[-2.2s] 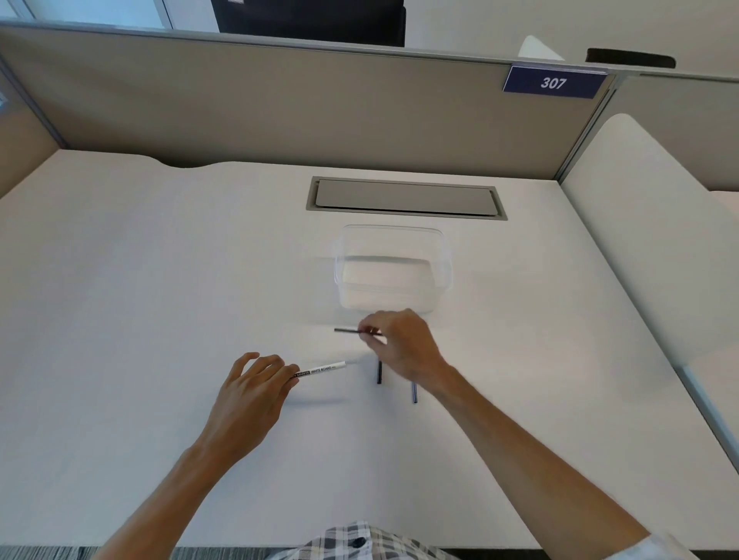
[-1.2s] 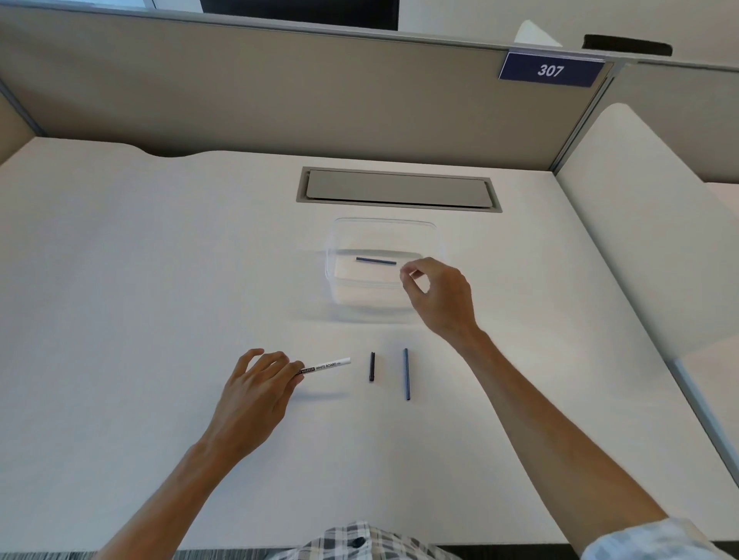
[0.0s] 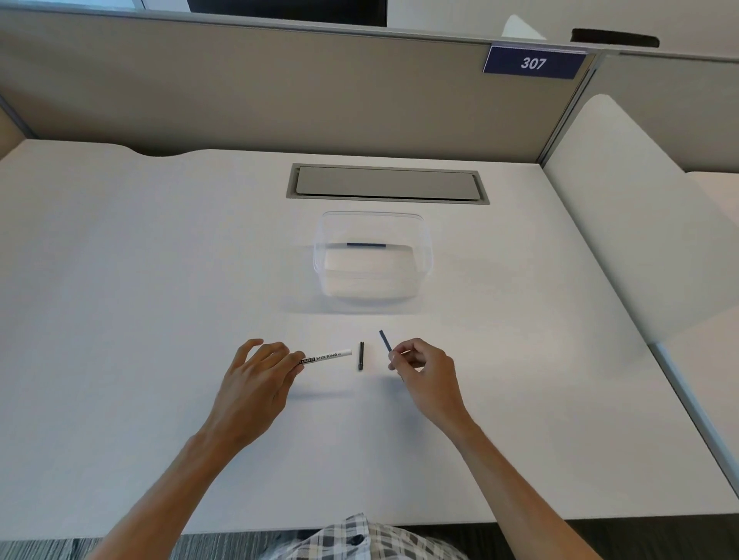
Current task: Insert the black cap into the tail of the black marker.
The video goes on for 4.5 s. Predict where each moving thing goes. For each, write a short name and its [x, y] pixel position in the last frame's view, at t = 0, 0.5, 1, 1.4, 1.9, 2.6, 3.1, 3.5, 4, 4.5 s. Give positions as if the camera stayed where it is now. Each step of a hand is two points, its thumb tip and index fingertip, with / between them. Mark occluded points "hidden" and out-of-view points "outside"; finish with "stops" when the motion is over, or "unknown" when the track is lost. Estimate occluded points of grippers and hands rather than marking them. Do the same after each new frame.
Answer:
small black cap: [360, 356] [360, 356] [360, 356] [360, 356] [360, 356] [360, 356] [360, 356] [362, 355] [372, 340] [380, 338]
white marker with black cap: [308, 360] [316, 358] [321, 362] [325, 364] [330, 361] [332, 358] [320, 348] [317, 346] [318, 350] [324, 349]
left hand: [294, 363]/[296, 360] [303, 360]/[305, 357] [307, 365]/[311, 362] [311, 367]/[314, 364] [316, 365]/[320, 361] [319, 361]/[321, 359] [310, 356]/[313, 359] [310, 355]/[313, 359] [305, 355]/[313, 356] [312, 355]/[319, 350]
right hand: [394, 356]/[393, 360] [392, 356]/[388, 359] [393, 355]/[387, 357] [398, 345]/[400, 338] [393, 346]/[393, 344] [383, 349]/[379, 347] [381, 356]/[376, 349] [359, 359]/[366, 365] [377, 348]/[378, 354] [394, 344]/[391, 342]

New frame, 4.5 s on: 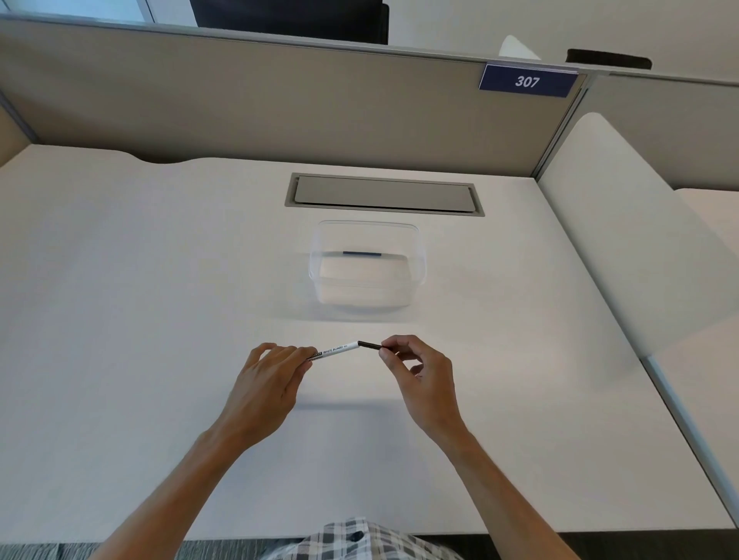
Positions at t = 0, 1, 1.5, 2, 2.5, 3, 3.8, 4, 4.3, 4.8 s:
small black cap: [372, 345] [379, 349] [381, 353] [385, 351] [388, 352] [404, 342] [427, 326] [428, 321] hidden hidden
white marker with black cap: [316, 356] [325, 354] [329, 356] [331, 355] [335, 354] [342, 344] [369, 329] [370, 324] [373, 322] [365, 329]
left hand: [303, 361]/[311, 356] [311, 357]/[318, 350] [318, 358]/[326, 351] [318, 360]/[328, 352] [322, 358]/[333, 351] [329, 348]/[338, 340] [357, 333]/[364, 327] [360, 327]/[365, 322] [365, 325]/[370, 321] [364, 326]/[357, 331]
right hand: [385, 352]/[383, 350] [386, 351]/[383, 347] [386, 345]/[383, 355] [397, 340]/[391, 357] [396, 342]/[386, 358] [396, 339]/[395, 352] [423, 330]/[421, 335] [424, 326]/[421, 332] [427, 325]/[423, 335] [420, 329]/[425, 353]

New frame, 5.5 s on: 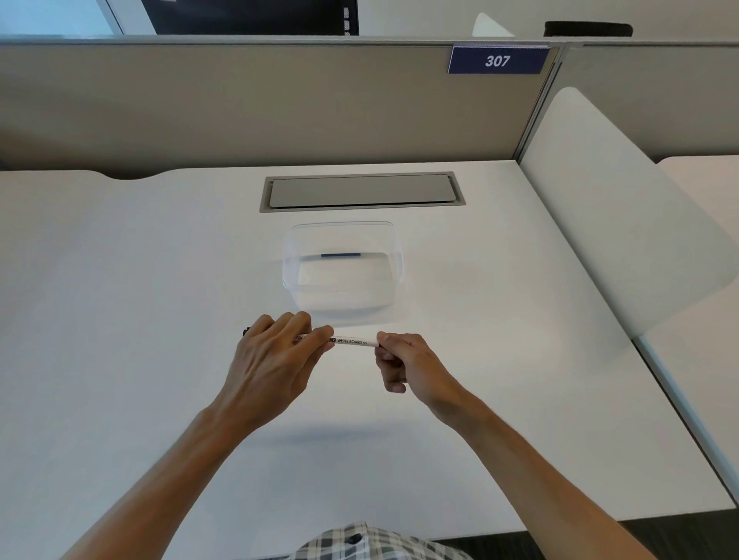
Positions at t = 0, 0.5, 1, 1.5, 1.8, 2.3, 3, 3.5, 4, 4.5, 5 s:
white marker with black cap: [333, 339] [324, 341] [326, 338] [317, 342] [318, 341] [313, 340] [318, 340] [315, 342] [323, 336] [314, 340] [316, 336]
left hand: [321, 336]/[318, 337] [318, 339]/[315, 344] [316, 338]/[310, 344] [313, 342]/[311, 350] [310, 338]/[308, 343] [306, 339]/[304, 343] [310, 338]/[307, 342] [311, 340]/[309, 348] [314, 334]/[308, 338] [311, 341]/[310, 347] [307, 336]/[305, 340]
right hand: [378, 332]/[394, 361] [383, 339]/[383, 350] [379, 333]/[386, 363] [372, 340]/[380, 357] [373, 339]/[388, 365] [375, 337]/[374, 352] [373, 337]/[386, 370] [373, 339]/[379, 355] [373, 330]/[387, 362] stops

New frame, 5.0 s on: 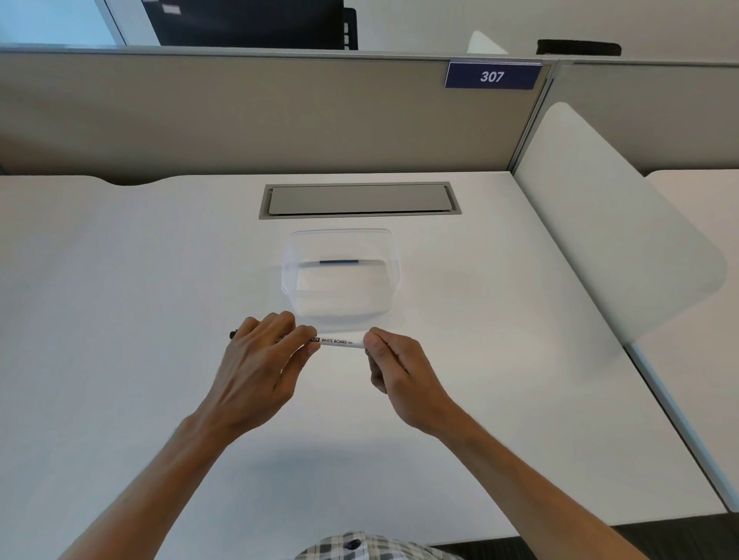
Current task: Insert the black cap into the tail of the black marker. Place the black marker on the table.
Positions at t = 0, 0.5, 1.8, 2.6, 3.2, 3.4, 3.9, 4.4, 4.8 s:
small black cap: hidden hidden [370, 302] [377, 310] hidden hidden hidden hidden [378, 327]
white marker with black cap: [316, 339] [315, 338] [345, 346] [368, 356] hidden hidden hidden hidden [377, 332]
left hand: [307, 339]/[305, 343] [310, 338]/[311, 346] [337, 361]/[344, 355] [310, 387]/[296, 363] stops
right hand: [368, 337]/[381, 366] [372, 337]/[382, 357] [366, 306]/[356, 309] [376, 294]/[381, 330] [366, 321]/[370, 349] [362, 331]/[365, 363] [364, 331]/[363, 366] [365, 331]/[364, 367] [365, 329]/[374, 356]

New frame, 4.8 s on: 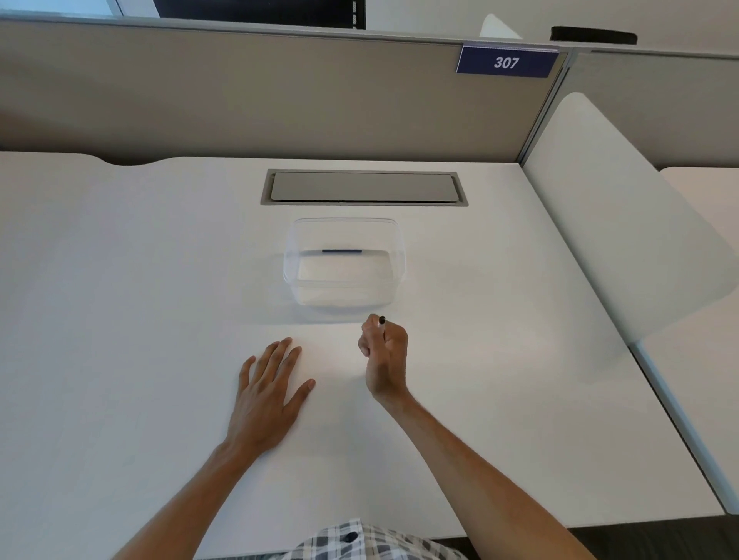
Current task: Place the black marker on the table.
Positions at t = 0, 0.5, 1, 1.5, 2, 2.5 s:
small black cap: [382, 320] [430, 328] [397, 381] [380, 407] [364, 429] [354, 428]
white marker with black cap: [381, 326] [385, 331] [367, 360] [358, 373] [359, 382] [354, 381]
right hand: [369, 322]/[378, 350] [407, 316]/[385, 332] [373, 370]/[374, 366] [363, 380]/[372, 384] [352, 370]/[367, 381] [350, 366]/[364, 380]

